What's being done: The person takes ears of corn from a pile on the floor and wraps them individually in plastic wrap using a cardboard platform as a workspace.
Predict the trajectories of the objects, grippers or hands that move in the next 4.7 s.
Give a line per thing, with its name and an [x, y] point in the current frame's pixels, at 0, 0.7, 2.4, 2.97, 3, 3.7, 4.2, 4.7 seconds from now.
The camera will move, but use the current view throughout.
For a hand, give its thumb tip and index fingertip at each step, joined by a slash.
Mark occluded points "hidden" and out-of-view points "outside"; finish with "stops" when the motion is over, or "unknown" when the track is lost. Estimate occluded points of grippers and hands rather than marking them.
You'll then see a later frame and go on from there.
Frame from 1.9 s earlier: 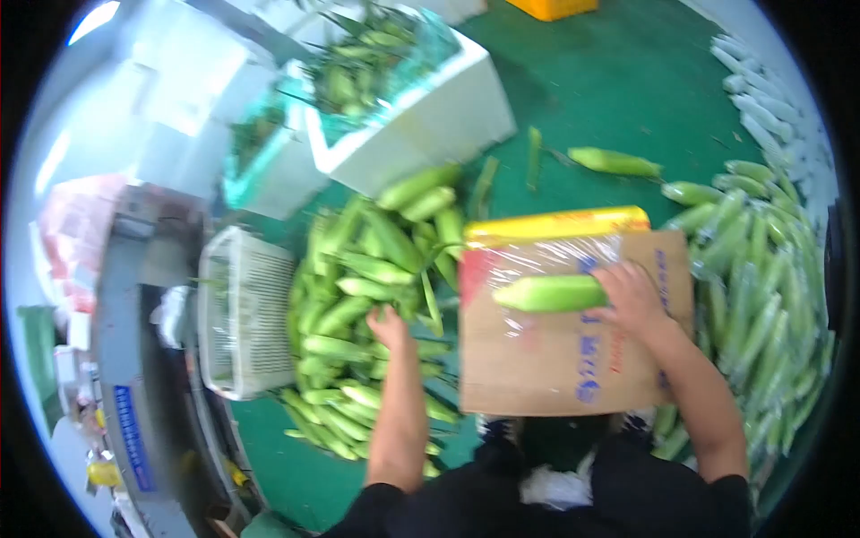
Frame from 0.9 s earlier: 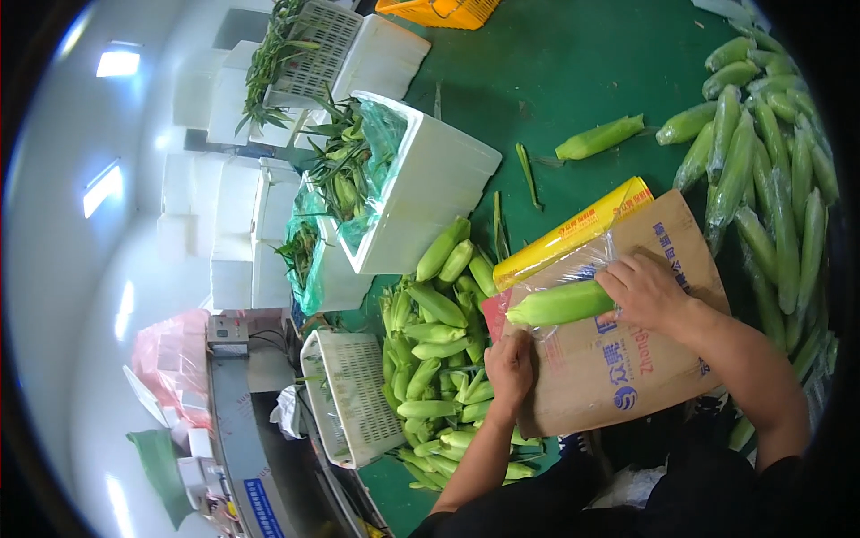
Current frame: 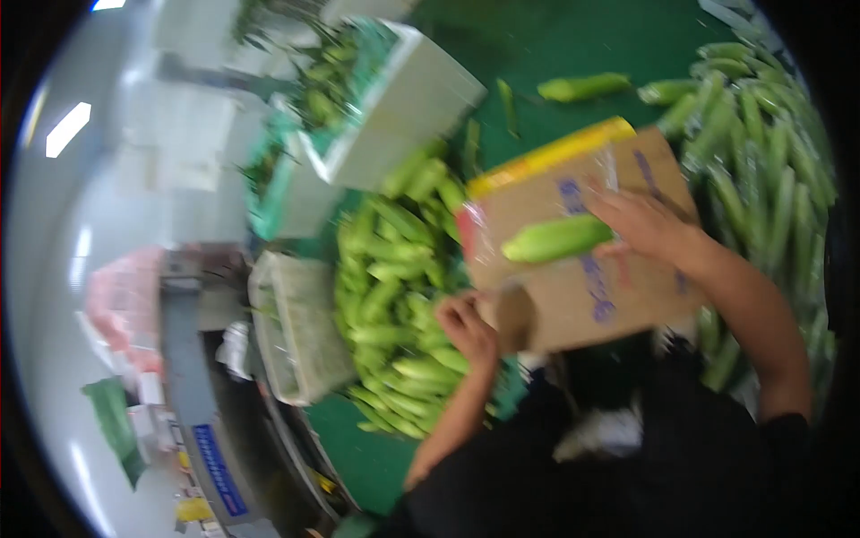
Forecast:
ear of corn in green husk: [559, 239] [552, 225] [521, 312] [518, 289] [523, 288] hidden hidden hidden
ear of corn in green husk: hidden hidden hidden hidden hidden [471, 367] [408, 406] [454, 354]
left hand: [452, 300]/[458, 301] [555, 188]/[535, 194] [512, 383]/[522, 290] [433, 277]/[462, 284] [448, 271]/[480, 272] [438, 360]/[434, 333] [407, 400]/[408, 399] [522, 383]/[496, 369]
right hand: [604, 253]/[600, 214] [584, 240]/[589, 207] [566, 331]/[522, 307] [552, 329]/[538, 261] [555, 321]/[540, 258] [730, 167]/[723, 160] [650, 208]/[663, 205] [625, 215]/[651, 203]

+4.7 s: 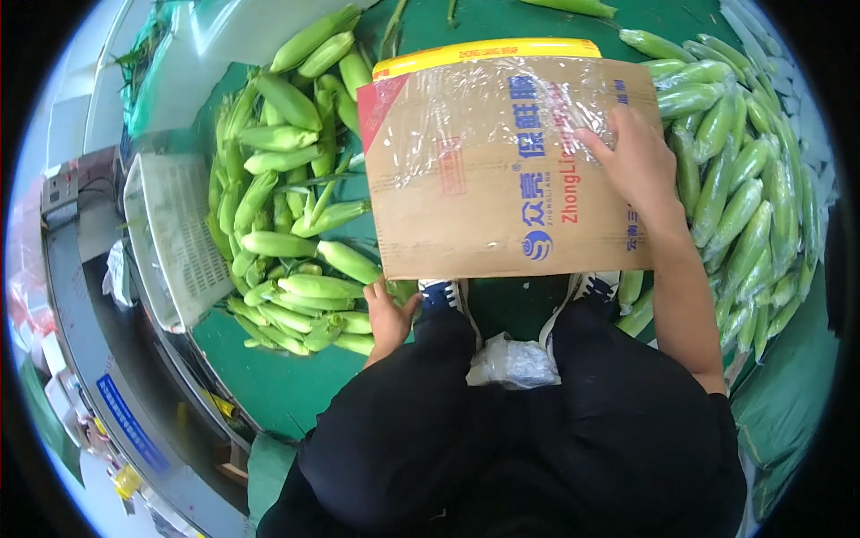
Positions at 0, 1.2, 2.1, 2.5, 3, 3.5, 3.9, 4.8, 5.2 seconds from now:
ear of corn in green husk: [402, 291] [501, 102] [473, 100] [493, 165] [495, 80] [479, 143] [513, 159] [440, 226] [511, 173]
left hand: [418, 295]/[389, 277] [456, 142]/[466, 84] [389, 155]/[388, 144] [507, 174]/[489, 147] [504, 22]/[468, 22] [525, 172]/[496, 123] [503, 169]/[510, 132] [392, 310]/[410, 191] [397, 154]/[392, 134]
right hand: [583, 135]/[615, 133] [595, 138]/[597, 150] [513, 131]/[518, 87] [534, 194]/[539, 150] [532, 104]/[543, 55] [540, 115]/[558, 80] [517, 69]/[496, 54] [514, 259]/[489, 249] [552, 232]/[562, 161]

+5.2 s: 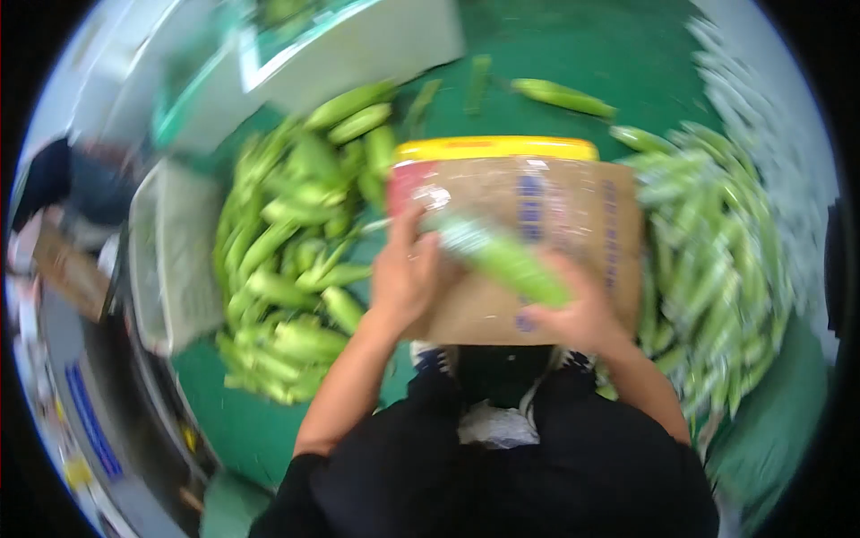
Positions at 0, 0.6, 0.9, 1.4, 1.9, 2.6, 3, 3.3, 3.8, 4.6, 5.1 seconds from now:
ear of corn in green husk: [336, 276] [355, 286] [360, 295] [459, 193] [470, 217] [488, 254] [474, 166] [484, 244] [511, 355] [469, 332] hidden
left hand: [412, 236]/[409, 218] [329, 308]/[321, 281] [342, 340]/[327, 306] [424, 249]/[409, 199] [427, 240]/[422, 206] [491, 260]/[469, 236] [471, 113]/[452, 102] [486, 270]/[491, 206] [469, 373]/[491, 343] [392, 301]/[398, 315] [360, 323]/[348, 323]
right hand: [535, 310]/[546, 250] [672, 223]/[681, 207] [649, 226]/[656, 212] [557, 231]/[566, 235] [507, 233]/[513, 192] [523, 280]/[513, 231] [499, 197]/[505, 140] [495, 260]/[497, 210] [482, 237]/[460, 202] [485, 364]/[457, 320] [711, 231]/[729, 216]

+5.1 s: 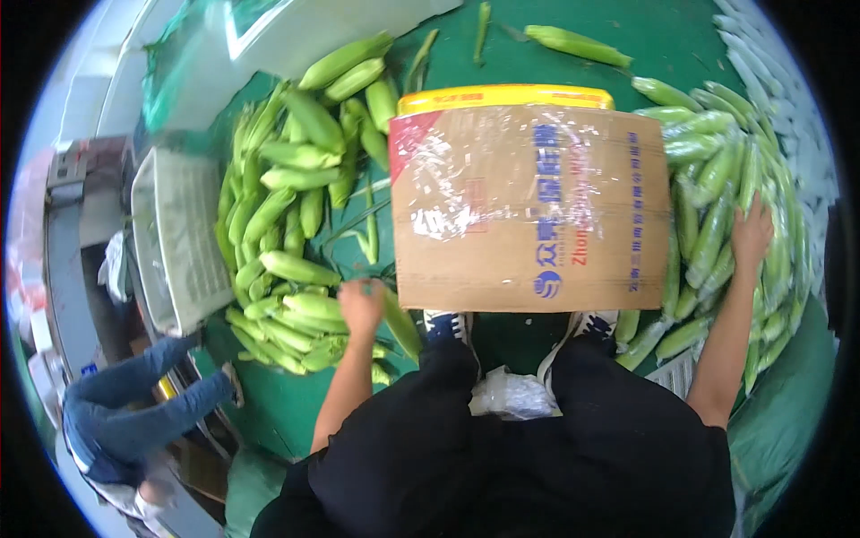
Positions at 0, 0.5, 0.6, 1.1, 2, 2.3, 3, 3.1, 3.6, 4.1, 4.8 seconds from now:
ear of corn in green husk: [399, 321] [326, 323] [341, 248] [524, 169] [511, 230] [527, 166] [537, 218] [541, 218] [518, 376] [496, 301] hidden
left hand: [374, 286]/[363, 286] [375, 333]/[345, 319] [389, 283]/[347, 252] [500, 204]/[510, 147] [530, 231]/[529, 201] [521, 98]/[500, 60] [520, 230]/[530, 193] [517, 239]/[532, 201] [475, 385]/[508, 361] [431, 316]/[464, 258] [334, 227]/[329, 227]
right hand: [740, 202]/[759, 189] [633, 196]/[646, 205] [600, 195]/[622, 205] [556, 177]/[563, 149] [539, 257]/[534, 204] [552, 224]/[549, 157] [541, 170]/[528, 139] [522, 174]/[501, 144] [515, 224]/[490, 179] [544, 303]/[522, 328] [730, 224]/[757, 215]

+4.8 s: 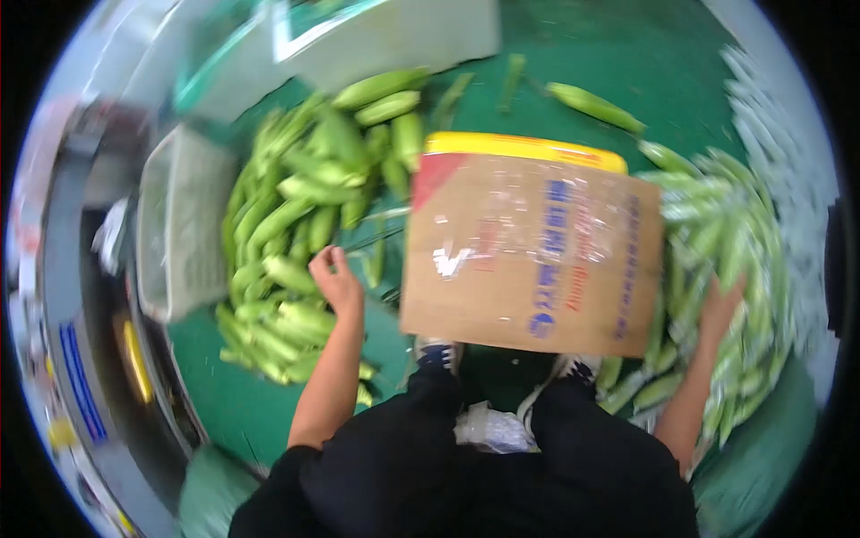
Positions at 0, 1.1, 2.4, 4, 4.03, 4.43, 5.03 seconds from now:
ear of corn in green husk: [293, 276] [301, 285] [513, 222] [523, 226] [528, 229] [514, 274] [534, 235]
left hand: [337, 254]/[333, 253] [319, 283]/[284, 281] [521, 248]/[533, 202] [533, 205]/[511, 205] [533, 206]/[509, 206] [519, 227]/[501, 189] [512, 256]/[528, 220]
right hand: [710, 278]/[737, 269] [656, 275]/[673, 259] [527, 233]/[540, 208] [530, 257]/[544, 220] [531, 254]/[545, 218] [519, 245]/[545, 219] [530, 193]/[502, 171]

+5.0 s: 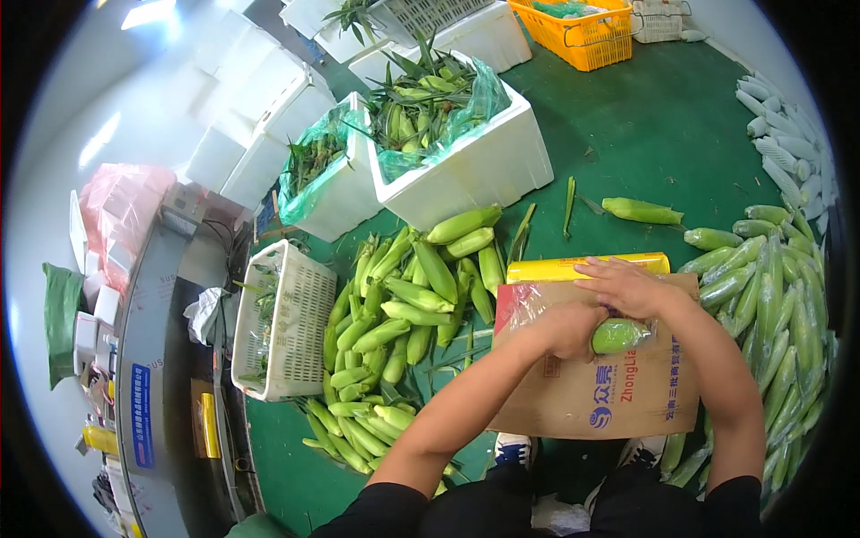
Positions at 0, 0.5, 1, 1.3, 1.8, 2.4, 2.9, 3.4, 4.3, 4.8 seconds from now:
ear of corn in green husk: [602, 336] [558, 494] [557, 411] [545, 401] [551, 421] [765, 287] hidden hidden hidden hidden
ear of corn in green husk: [399, 418] [399, 418] [399, 418] [399, 418] [399, 418] [408, 422] [412, 423] [387, 372] [581, 318] [581, 370]
left hand: [585, 357]/[600, 325] [526, 493]/[564, 487] [559, 440]/[579, 403] [519, 388]/[553, 365] [528, 395]/[538, 385] [458, 353]/[447, 338] [397, 412]/[382, 417] [399, 367]/[373, 361] [523, 361]/[521, 330] [584, 372]/[579, 357]
right hand: [601, 301]/[577, 284] [590, 329]/[575, 306] [592, 434]/[536, 447] [576, 450]/[548, 444] [581, 430]/[539, 435] [747, 335]/[774, 310] [687, 364]/[687, 348] [664, 344]/[676, 348] [599, 343]/[602, 303] [590, 393]/[600, 346]

